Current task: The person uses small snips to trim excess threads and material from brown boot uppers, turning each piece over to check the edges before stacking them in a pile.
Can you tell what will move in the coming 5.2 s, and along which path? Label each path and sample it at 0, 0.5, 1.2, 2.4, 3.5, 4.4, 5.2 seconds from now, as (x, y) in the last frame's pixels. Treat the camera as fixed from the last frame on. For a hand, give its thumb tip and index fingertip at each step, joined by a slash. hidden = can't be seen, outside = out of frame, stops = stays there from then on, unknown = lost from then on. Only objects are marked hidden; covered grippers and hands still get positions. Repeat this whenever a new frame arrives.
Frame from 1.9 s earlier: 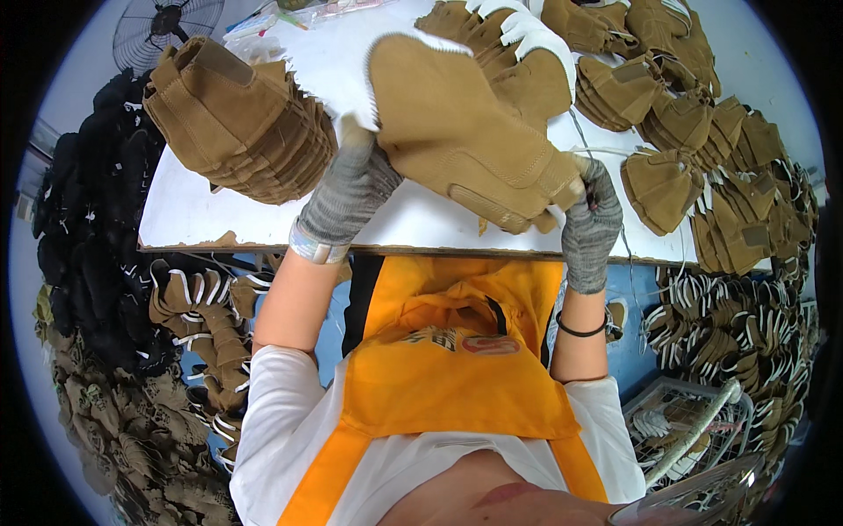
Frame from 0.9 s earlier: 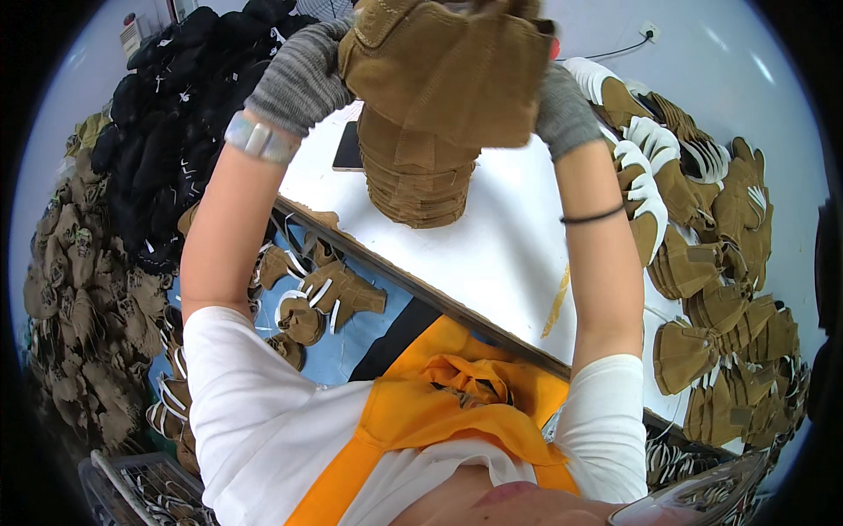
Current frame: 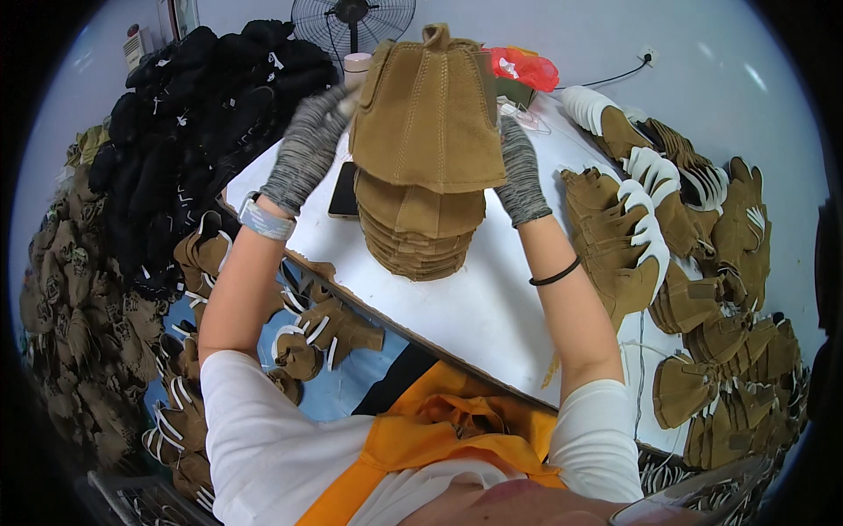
brown boot upper with white toe edge: (427, 116) (451, 147) (446, 155) (446, 161) hidden (525, 182) (520, 175)
nested stack of brown boot uppers: (419, 226) (419, 226) (419, 226) (445, 234) (445, 198) (474, 231) (469, 227)
pink thread snips: hidden (522, 78) (541, 131) (547, 313) (562, 333) stops
left hand: (349, 114)/(351, 89) (445, 126)/(431, 70) (460, 182)/(416, 84) (425, 183)/(380, 119) (520, 108)/(491, 68) (519, 174)/(507, 155) (494, 168)/(493, 152)
right hand: (478, 133)/(481, 129) (473, 61)/(473, 55) (481, 126)/(488, 90) (545, 321)/(555, 303) (475, 240)/(450, 248) (437, 314)/(467, 268) (475, 259)/(508, 235)

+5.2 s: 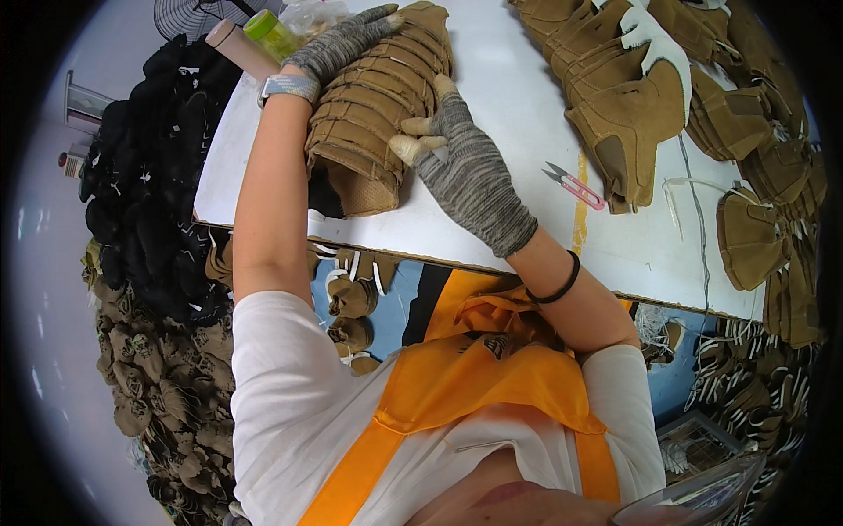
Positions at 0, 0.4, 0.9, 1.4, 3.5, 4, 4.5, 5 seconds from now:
pink thread snips: (576, 187) (576, 187) (576, 187) (576, 187) (730, 230) (736, 257) (733, 293) (712, 257)
brown boot upper with white toe edge: (632, 131) (632, 131) (632, 131) (632, 131) (648, 144) (630, 194) (605, 135) (600, 176)
left hand: (390, 28)/(390, 12) (386, 29)/(394, 15) (394, 34)/(395, 14) (392, 30)/(393, 12) (623, 95)/(606, 76) (604, 138)/(618, 147) (581, 156)/(570, 106) (536, 137)/(563, 129)
right hand: (397, 146)/(440, 93) (388, 134)/(423, 98) (398, 109)/(429, 73) (402, 127)/(434, 73) (712, 212)/(709, 199) (720, 241)/(702, 234) (721, 269)/(690, 260) (695, 235)/(675, 239)

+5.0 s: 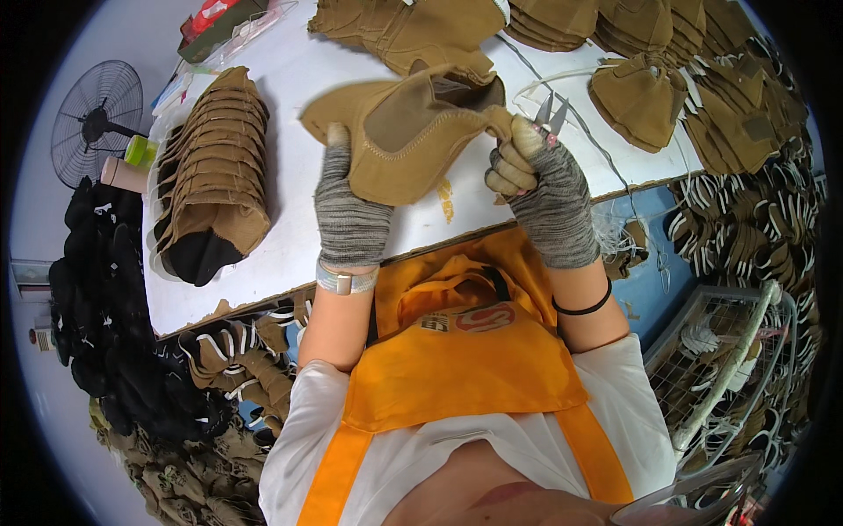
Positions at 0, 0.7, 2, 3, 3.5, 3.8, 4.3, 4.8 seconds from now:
pink thread snips: (549, 128) (568, 126) (473, 158) (431, 155) (432, 157) (434, 158) (467, 144) (495, 132)
brown boot upper with white toe edge: (408, 131) (372, 110) (359, 146) (346, 148) (346, 148) (348, 149) (347, 144) (340, 152)
left hand: (332, 137)/(361, 114) (300, 147)/(331, 117) (301, 171)/(325, 136) (284, 187)/(296, 158) (283, 192)/(298, 172) (281, 190)/(295, 168) (284, 190)/(304, 169) (268, 193)/(289, 160)
right hand: (522, 121)/(504, 138) (599, 89)/(546, 80) (421, 157)/(431, 125) (431, 170)/(423, 171) (435, 165)/(419, 179) (445, 167)/(424, 181) (441, 162)/(421, 182) (479, 153)/(455, 159)

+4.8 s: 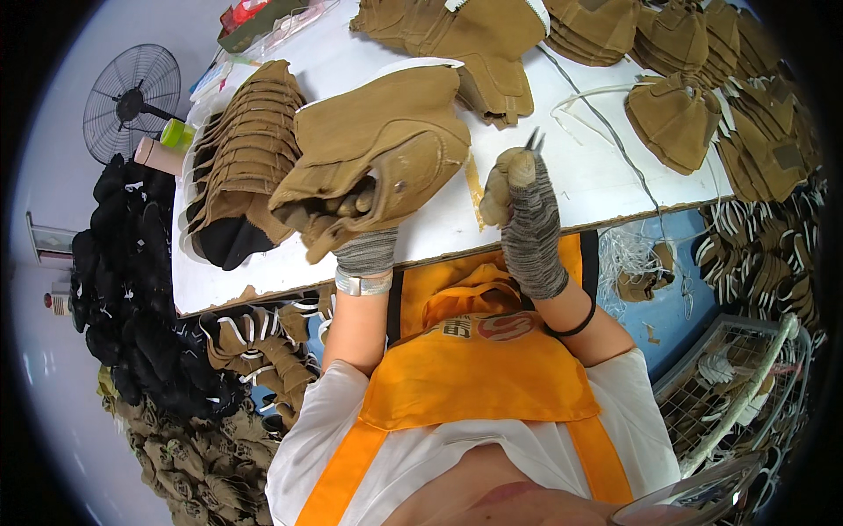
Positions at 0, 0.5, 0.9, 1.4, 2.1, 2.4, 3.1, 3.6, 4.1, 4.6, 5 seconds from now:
pink thread snips: (533, 145) (472, 171) (474, 168) (534, 141) (537, 177) (483, 198) (566, 121) (525, 143) (452, 123) (475, 126) (517, 171)
brown boot upper with white toe edge: (379, 151) (380, 149) (379, 150) (439, 168) (415, 148) (417, 148) (394, 151) (414, 173) (390, 168) stops
left hand: (305, 185)/(328, 155) (287, 194)/(325, 149) (293, 200)/(328, 163) (346, 198)/(381, 143) (395, 198)/(385, 155) (409, 204)/(396, 161) (346, 197)/(348, 159) (326, 200)/(363, 149) (330, 206)/(343, 194) (530, 348)/(553, 284) (502, 382)/(533, 330)
right hand: (517, 164)/(493, 168) (476, 187)/(457, 195) (475, 181)/(457, 195) (526, 147)/(489, 142) (491, 169)/(492, 142) (484, 189)/(472, 162) (527, 128)/(525, 118) (494, 142)/(482, 139) (439, 132)/(459, 137) (470, 133)/(487, 129) (499, 175)/(517, 172)

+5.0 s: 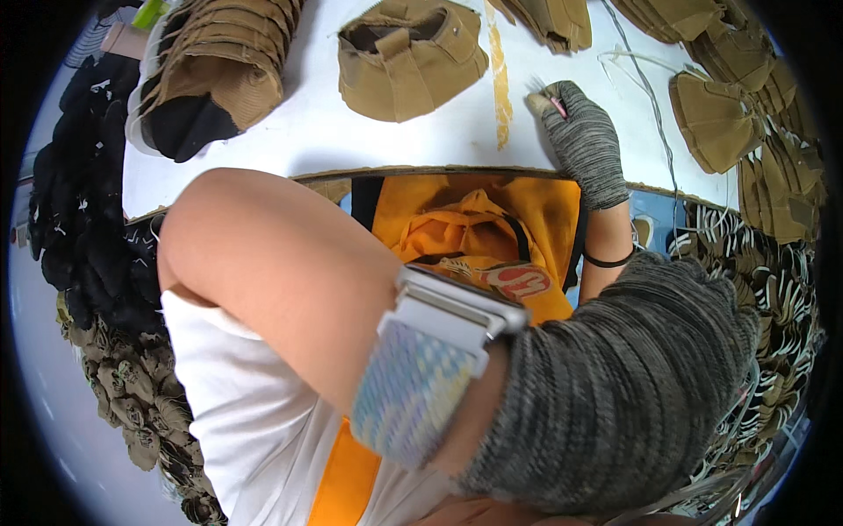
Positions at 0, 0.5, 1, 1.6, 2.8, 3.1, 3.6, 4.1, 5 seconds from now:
pink thread snips: (551, 100) (558, 105) (598, 56) (610, 28) (752, 172) (769, 208) (766, 237) (729, 239) (732, 171)
brown boot upper with white toe edge: (556, 21) (556, 21) (557, 40) (558, 14) (713, 79) (744, 115) (760, 123) (670, 57) (671, 76)
left hand: (537, 345)/(584, 287) (487, 333)/(525, 280) (477, 294)/(511, 242) (599, 294)/(629, 246) (663, 91)/(664, 45) (651, 108)/(655, 95) (675, 97)/(661, 62) (612, 60)/(611, 29) (598, 46)/(608, 46)
right hand: (532, 98)/(548, 102) (537, 101)/(551, 106) (574, 55)/(581, 47) (594, 17)/(603, 9) (736, 137)/(733, 127) (758, 178)/(758, 167) (751, 195)/(759, 186) (684, 200)/(741, 168) (707, 137)/(701, 138)

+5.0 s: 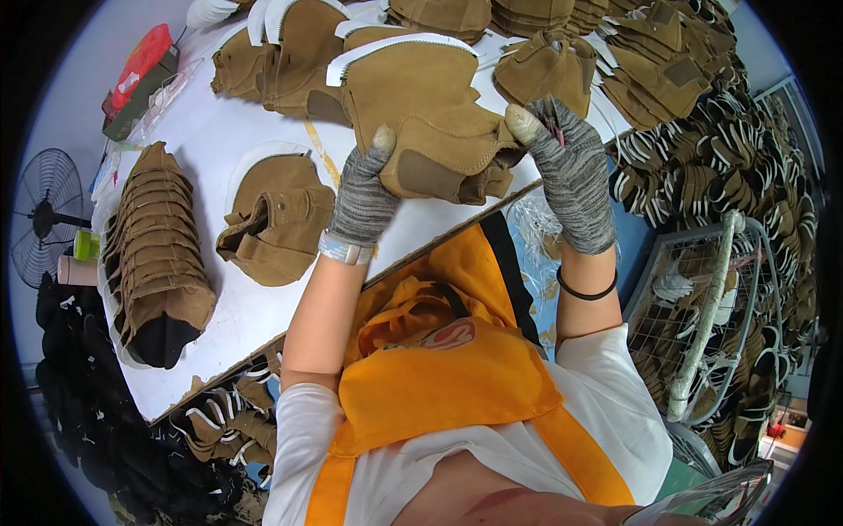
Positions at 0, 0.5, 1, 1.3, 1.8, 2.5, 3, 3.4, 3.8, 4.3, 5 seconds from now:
pink thread snips: (556, 129) (603, 202) (569, 200) (558, 235) (557, 221) (555, 197) (547, 190) (560, 175) (566, 195) (562, 144) (544, 154)
brown boot upper with white toe edge: (424, 121) (418, 95) (434, 107) (445, 120) (431, 105) (445, 111) (436, 107) (435, 107) (431, 113) (412, 155) (445, 147)
left hand: (381, 130)/(402, 111) (377, 121)/(393, 102) (416, 141)/(409, 117) (419, 147)/(409, 122) (409, 121)/(396, 97) (429, 127)/(410, 106) (414, 124)/(405, 100) (413, 128)/(406, 105) (407, 147)/(397, 112) (337, 180)/(381, 141) (347, 160)/(399, 133)
right hand: (506, 127)/(512, 126) (555, 185)/(577, 153) (537, 196)/(546, 171) (529, 225)/(536, 200) (589, 202)/(577, 189) (557, 212)/(568, 179) (552, 209)/(560, 185) (573, 195)/(568, 180) (566, 204)/(559, 170) (544, 161)/(518, 134) (530, 164)/(506, 156)

